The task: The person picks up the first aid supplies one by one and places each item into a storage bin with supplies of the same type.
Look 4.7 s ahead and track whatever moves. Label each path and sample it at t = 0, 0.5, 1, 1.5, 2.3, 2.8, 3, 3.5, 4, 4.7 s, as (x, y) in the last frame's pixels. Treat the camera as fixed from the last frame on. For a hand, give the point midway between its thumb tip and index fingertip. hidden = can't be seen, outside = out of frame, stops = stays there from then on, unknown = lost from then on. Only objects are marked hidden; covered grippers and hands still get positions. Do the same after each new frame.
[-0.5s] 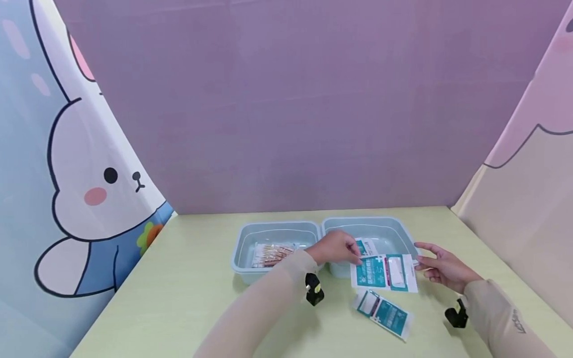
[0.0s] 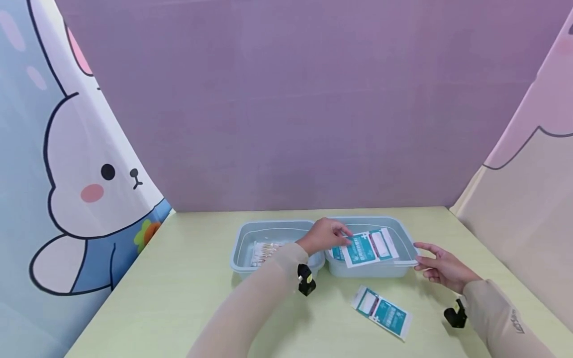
teal and white dressing packet: (369, 247) (360, 240) (361, 234) (360, 232) (356, 248) stops
left hand: (352, 241) (345, 231) (346, 226) (347, 224) (356, 232) (373, 252) (377, 261) (386, 288) (380, 298) (371, 305)

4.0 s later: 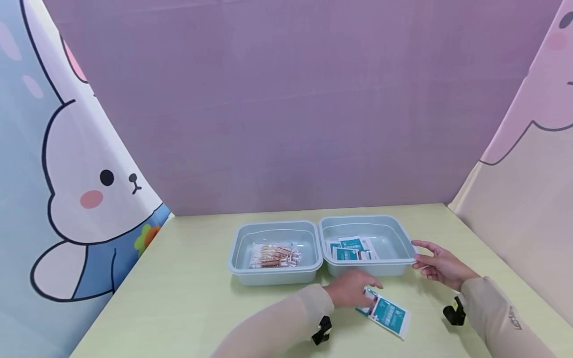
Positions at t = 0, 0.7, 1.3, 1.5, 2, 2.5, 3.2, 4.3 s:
teal and white dressing packet: (382, 312) (384, 313) (380, 310) (378, 310) (375, 310) (382, 314) (395, 278) (368, 226)
left hand: (378, 297) (370, 303) (367, 307) (366, 309) (362, 307) (372, 304) (381, 265) (354, 217)

